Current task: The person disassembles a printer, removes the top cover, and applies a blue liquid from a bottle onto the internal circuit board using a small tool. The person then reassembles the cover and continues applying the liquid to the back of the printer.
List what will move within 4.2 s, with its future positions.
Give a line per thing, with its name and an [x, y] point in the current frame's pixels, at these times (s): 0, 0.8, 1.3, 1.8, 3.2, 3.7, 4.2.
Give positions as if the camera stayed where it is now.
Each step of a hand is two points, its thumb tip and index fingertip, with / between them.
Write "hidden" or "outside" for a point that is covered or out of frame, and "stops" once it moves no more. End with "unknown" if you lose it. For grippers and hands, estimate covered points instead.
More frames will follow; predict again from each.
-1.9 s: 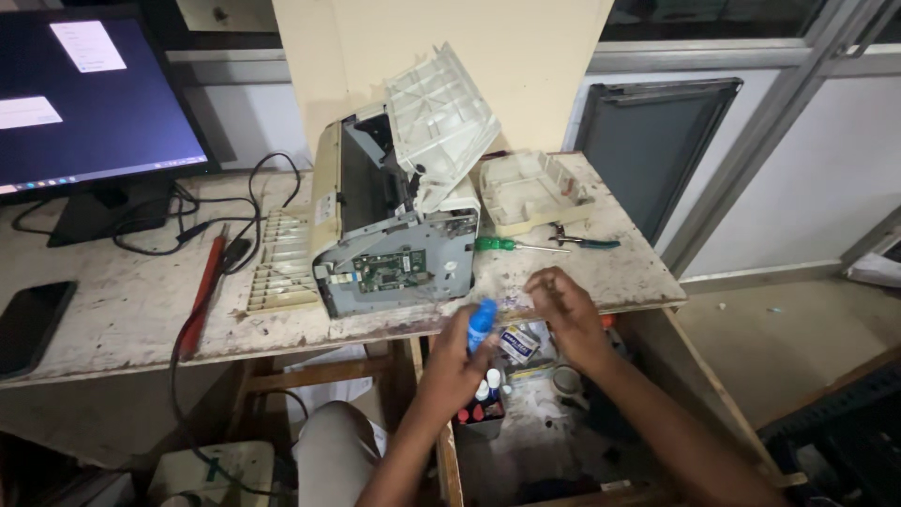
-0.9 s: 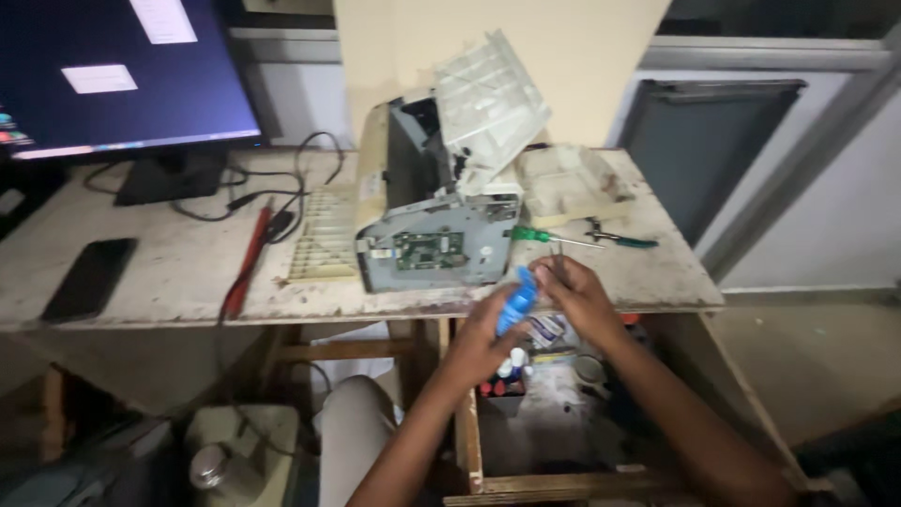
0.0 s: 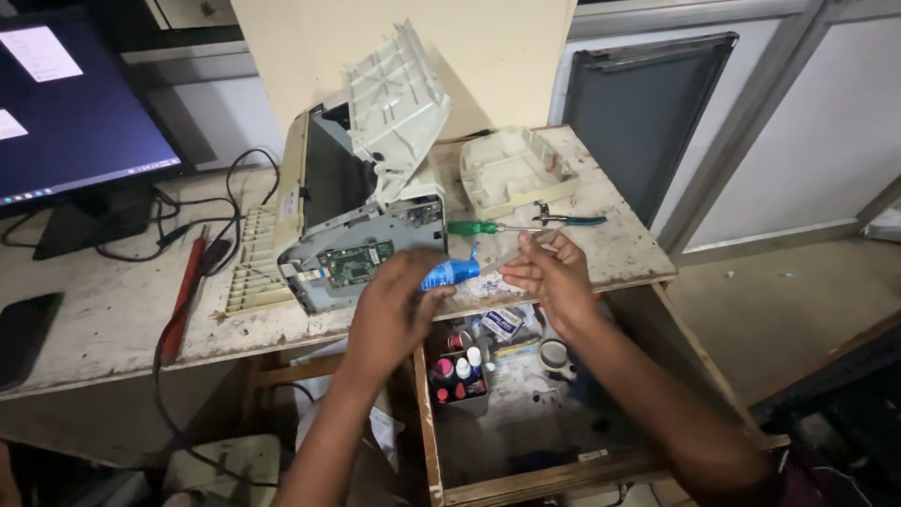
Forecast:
small blue bottle: [448, 275] [467, 266] [471, 264] [467, 263] [220, 246] [230, 246] [229, 246]
metal tweezers: [515, 255] [527, 251] [527, 250] [528, 249] [446, 174] [431, 183] [432, 183]
left hand: [446, 290]/[444, 261] [460, 284]/[461, 249] [465, 279]/[465, 246] [464, 282]/[462, 248] [230, 258]/[218, 247] [237, 252]/[225, 242] [236, 253]/[226, 243]
right hand: [525, 238]/[526, 243] [529, 240]/[534, 244] [529, 236]/[536, 244] [530, 237]/[537, 244] [438, 172]/[463, 159] [426, 182]/[453, 164] [426, 180]/[452, 163]

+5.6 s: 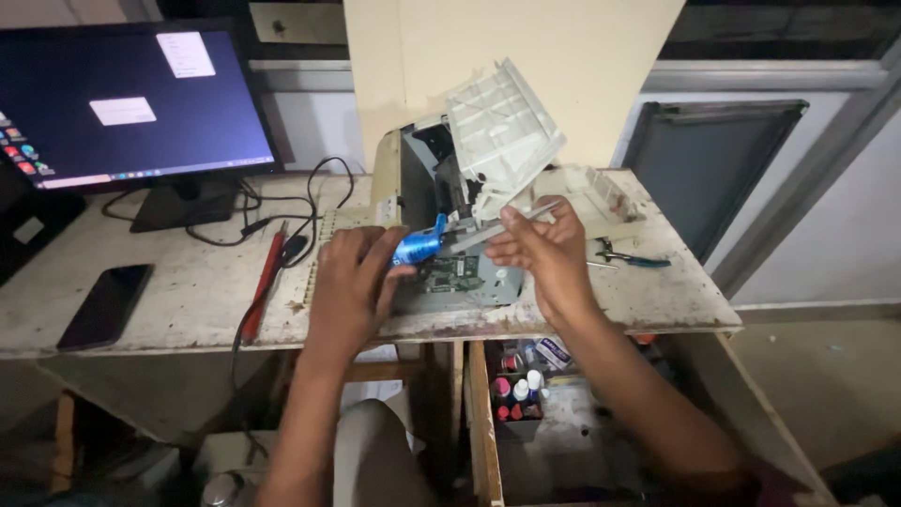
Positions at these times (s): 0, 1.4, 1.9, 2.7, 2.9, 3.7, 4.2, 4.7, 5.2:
small blue bottle: [417, 248] [437, 235] [439, 234] [373, 199] stops
left hand: [406, 268]/[401, 227] [412, 254]/[435, 211] [413, 256]/[433, 210] [372, 212]/[375, 193] stops
right hand: [509, 212]/[525, 204] [513, 209]/[529, 210] [515, 207]/[529, 209] [508, 215]/[540, 202] [504, 220]/[536, 206] [503, 221]/[530, 206] [497, 225]/[527, 210] stops

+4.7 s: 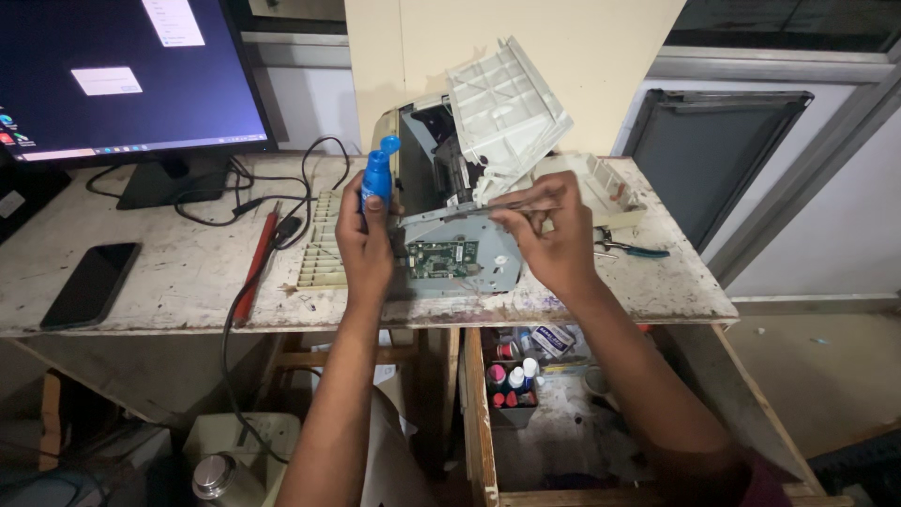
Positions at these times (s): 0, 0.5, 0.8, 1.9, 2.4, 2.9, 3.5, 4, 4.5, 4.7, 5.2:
small blue bottle: [376, 182] [376, 181] [374, 182] [375, 183] [373, 182] [350, 190] [375, 240] [435, 228] [470, 205] [475, 199] [489, 185]
metal tweezers: [500, 208] [500, 208] [494, 211] [495, 209] [502, 205] [506, 204] [524, 203] [566, 181] [556, 185] stops
left hand: [374, 196]/[378, 173] [375, 196]/[377, 172] [373, 196]/[379, 173] [374, 197]/[377, 173] [371, 198]/[374, 173] [334, 202]/[366, 188] [378, 256]/[362, 227] [436, 247]/[421, 207] [465, 225]/[461, 184] [465, 221]/[467, 176] [456, 206]/[486, 162]
right hand: [502, 209]/[534, 192] [501, 209]/[533, 192] [492, 214]/[522, 197] [490, 213]/[525, 194] [495, 208]/[529, 191] [503, 207]/[537, 189] [536, 182]/[545, 181] [575, 158]/[591, 160] [565, 166]/[581, 165] [565, 165]/[575, 168] [570, 162]/[574, 170]

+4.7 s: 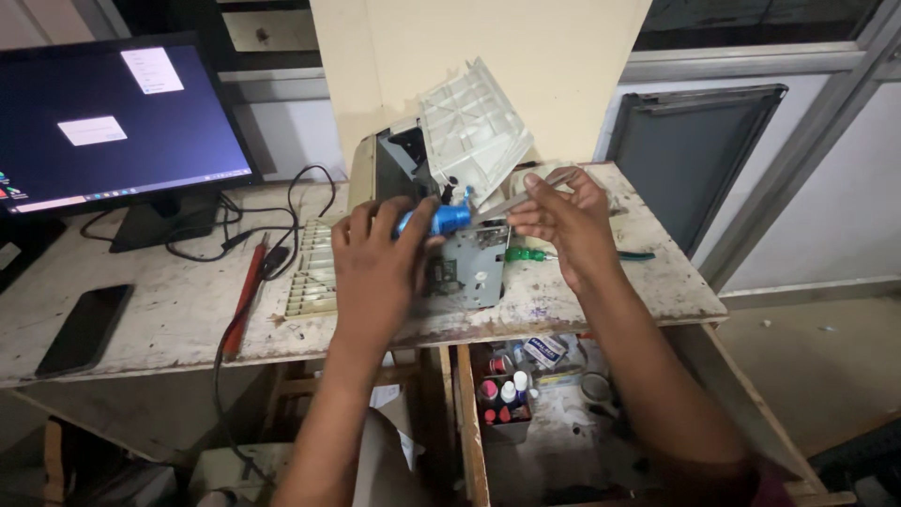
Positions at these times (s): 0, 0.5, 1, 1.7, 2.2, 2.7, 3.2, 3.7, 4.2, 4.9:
small blue bottle: [442, 220] [453, 205] [457, 199] [397, 184] [394, 191] [394, 192] [393, 192] [432, 210] [446, 205] [445, 205]
left hand: [434, 241]/[432, 199] [424, 228]/[448, 184] [418, 220]/[451, 179] [396, 198]/[388, 174] [394, 203]/[388, 180] [393, 204]/[387, 181] [393, 204]/[385, 180] [426, 227]/[420, 189] [436, 226]/[440, 181] [431, 226]/[439, 183]
right hand: [531, 180]/[543, 181] [537, 176]/[543, 183] [536, 176]/[541, 182] [519, 193]/[541, 176] [519, 194]/[540, 180] [514, 195]/[536, 184] [512, 196]/[534, 185] [529, 180]/[538, 180] stops

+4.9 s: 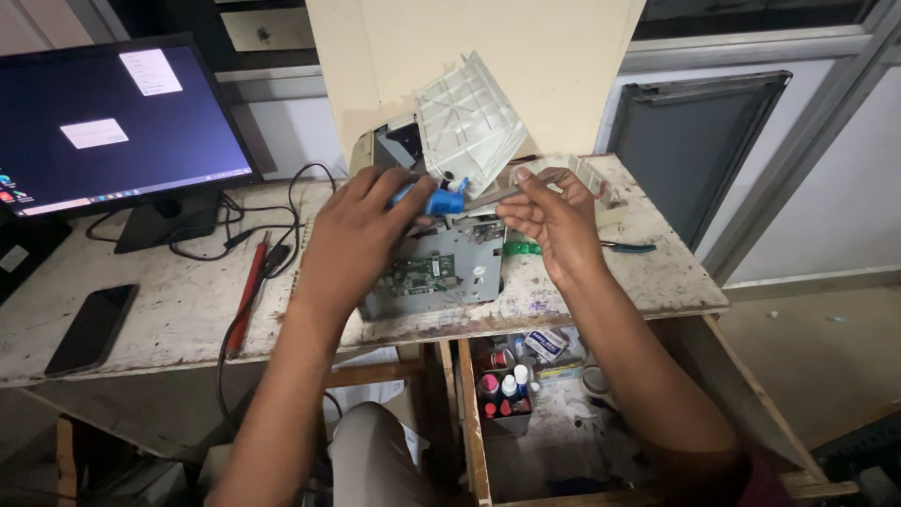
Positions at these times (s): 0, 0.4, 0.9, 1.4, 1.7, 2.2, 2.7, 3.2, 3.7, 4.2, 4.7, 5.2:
small blue bottle: [436, 201] [376, 183] [371, 182] [372, 186] [371, 185] [370, 185] [372, 186] [418, 264] [550, 292] [551, 276] [549, 278] [549, 287]
metal tweezers: [512, 190] [495, 202] [479, 212] [473, 219] [475, 219] [476, 219] [474, 221] [544, 200] [603, 285] [601, 300] stops
left hand: [423, 223]/[430, 180] [371, 202]/[365, 175] [364, 200]/[361, 175] [366, 201]/[362, 176] [366, 202]/[362, 176] [366, 202]/[363, 177] [368, 202]/[364, 179] [414, 288]/[406, 256] [554, 310]/[537, 284] [556, 294]/[534, 274] [554, 301]/[541, 274] [553, 304]/[540, 276]
right hand: [523, 173]/[534, 178] [502, 195]/[523, 181] [484, 212]/[507, 197] [483, 215]/[504, 198] [483, 216]/[506, 198] [483, 214]/[504, 198] [485, 217]/[501, 201] [544, 192]/[563, 172] [604, 276]/[624, 243] [601, 289]/[609, 266] [558, 292]/[558, 258] [552, 291]/[553, 273]

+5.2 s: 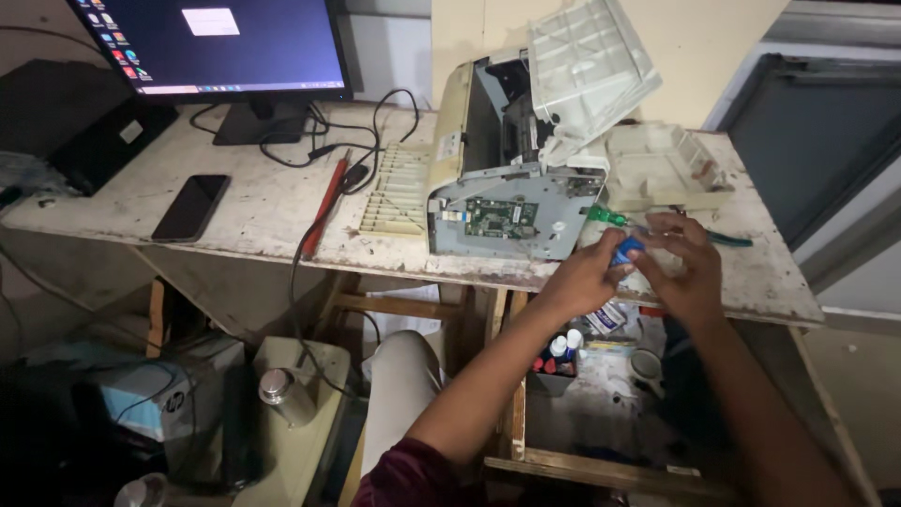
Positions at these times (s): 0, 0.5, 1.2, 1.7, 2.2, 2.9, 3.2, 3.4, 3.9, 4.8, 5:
black power cable: [298, 253] [298, 253] [318, 238] [268, 163] [422, 5] [445, 52] [419, 110] [419, 110] [582, 128] [570, 130] [571, 128]
left hand: [628, 269]/[622, 238] [576, 309]/[574, 280] [310, 254]/[299, 251] [252, 202]/[255, 201] [324, 183]/[335, 187] [381, 130]/[376, 139] [389, 151]/[384, 159] [393, 153]/[389, 154] [397, 177]/[387, 168] stops
right hand: [633, 255]/[640, 236] [631, 272]/[631, 243] [371, 209]/[352, 181] [324, 109]/[302, 96] outside [616, 9]/[588, 21] [596, 108]/[591, 108] [587, 122]/[581, 103] [587, 132]/[579, 125] stops

